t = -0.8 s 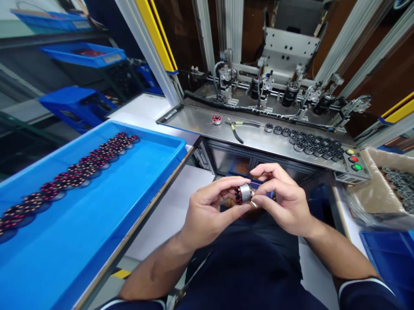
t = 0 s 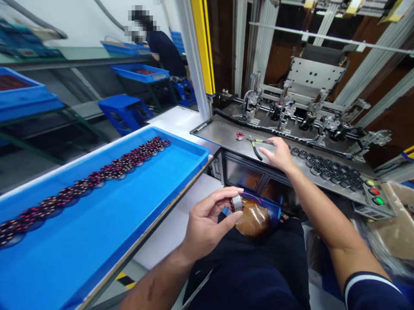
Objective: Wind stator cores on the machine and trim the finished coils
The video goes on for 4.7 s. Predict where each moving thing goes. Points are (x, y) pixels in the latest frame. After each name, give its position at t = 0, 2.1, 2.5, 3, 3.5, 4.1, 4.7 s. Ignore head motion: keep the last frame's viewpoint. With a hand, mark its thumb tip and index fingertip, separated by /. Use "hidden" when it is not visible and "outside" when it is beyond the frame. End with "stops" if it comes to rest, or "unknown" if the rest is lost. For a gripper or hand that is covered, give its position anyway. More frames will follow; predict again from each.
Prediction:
stator with red coils: (236, 203) (223, 221) (253, 220) (258, 222) (258, 225) (257, 234) (260, 237)
green and black cutting pliers: (256, 145) (272, 244) (274, 258) (273, 254) stops
left hand: (238, 214)/(236, 195) (232, 244)/(231, 210) (256, 232)/(254, 210) (260, 235)/(260, 212) (255, 228)/(259, 216) (254, 235)/(261, 227) (255, 241)/(262, 233)
right hand: (260, 148)/(265, 141) (265, 265)/(264, 235) (274, 280)/(269, 243) (272, 273)/(267, 238) (273, 270)/(270, 239) (272, 270)/(267, 239) (273, 270)/(271, 237)

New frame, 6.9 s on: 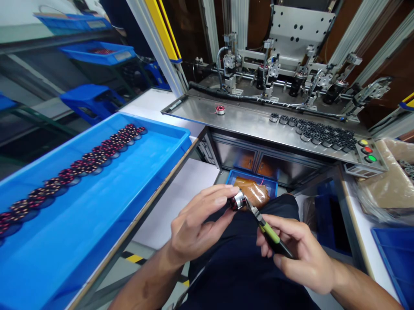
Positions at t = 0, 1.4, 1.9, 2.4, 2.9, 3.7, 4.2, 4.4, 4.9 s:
stator with red coils: (237, 201) (213, 192) (140, 176) (75, 176) hidden hidden hidden hidden hidden
stator with red coils: (220, 109) (220, 109) (220, 109) (220, 109) (220, 109) (220, 109) (218, 102) (206, 102) (177, 190)
green and black cutting pliers: (268, 230) (269, 208) (251, 114) (249, 114) (249, 115) (245, 116) stops
left hand: (233, 210)/(229, 201) (202, 198)/(210, 170) (151, 180)/(138, 165) (84, 169)/(75, 169) (110, 170)/(102, 167) (205, 101)/(203, 97) (221, 97)/(218, 91) (213, 108)/(199, 83) (187, 197)/(88, 189)
right hand: (273, 260)/(257, 218) (269, 233)/(261, 202) (249, 121)/(251, 110) (245, 119)/(253, 113) (245, 119)/(253, 113) (242, 121)/(246, 117) (243, 121)/(246, 119) (241, 120)/(245, 118) (206, 187)/(209, 179)

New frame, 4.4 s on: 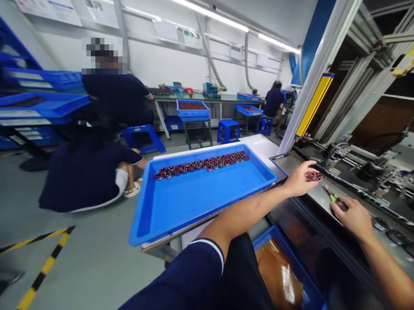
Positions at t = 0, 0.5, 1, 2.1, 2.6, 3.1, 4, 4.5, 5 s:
stator with red coils: (313, 177) (290, 245) (316, 290) (303, 290) (293, 281) (306, 269) (316, 301) (293, 275) (300, 289)
left hand: (319, 185)/(317, 165) (288, 255)/(281, 223) outside/(315, 242) outside/(308, 251) outside/(292, 242) (314, 297)/(310, 259) outside/(330, 299) (296, 297)/(310, 276) outside/(320, 285)
right hand: (333, 203)/(336, 202) (308, 262)/(305, 252) outside unknown

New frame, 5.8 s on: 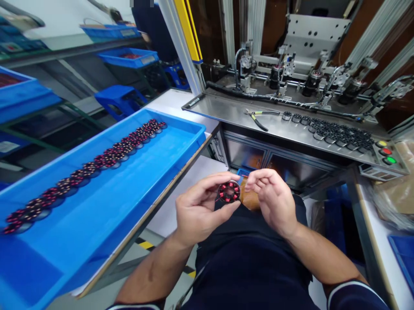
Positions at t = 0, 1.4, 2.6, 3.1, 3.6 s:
stator with red coils: (229, 193) (235, 196) (247, 208) (251, 201) (245, 195)
left hand: (239, 203)/(232, 179) (245, 208)/(247, 183) (253, 225)/(262, 194) (259, 222)/(260, 186) (256, 210)/(242, 185)
right hand: (256, 188)/(253, 182) (252, 203)/(252, 189) (251, 234)/(254, 204) (269, 214)/(262, 213) (261, 199)/(257, 202)

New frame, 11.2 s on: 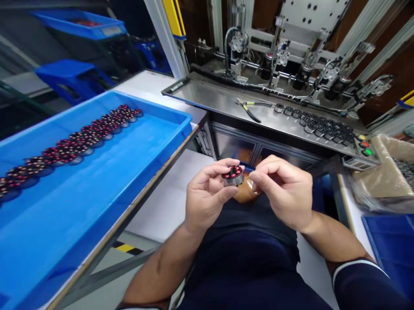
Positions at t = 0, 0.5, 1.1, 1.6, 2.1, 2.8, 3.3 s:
stator with red coils: (233, 176) (245, 174) (261, 187) (257, 183) (251, 188) (251, 192) (213, 172)
left hand: (239, 192)/(228, 174) (245, 189)/(240, 170) (263, 208)/(261, 174) (261, 199)/(261, 171) (247, 202)/(262, 180) (244, 202)/(258, 186) (215, 181)/(213, 161)
right hand: (248, 174)/(253, 186) (265, 179)/(248, 191) (261, 195)/(265, 178) (274, 190)/(274, 196) (274, 199)/(275, 193) (260, 217)/(264, 203) (247, 119)/(250, 109)

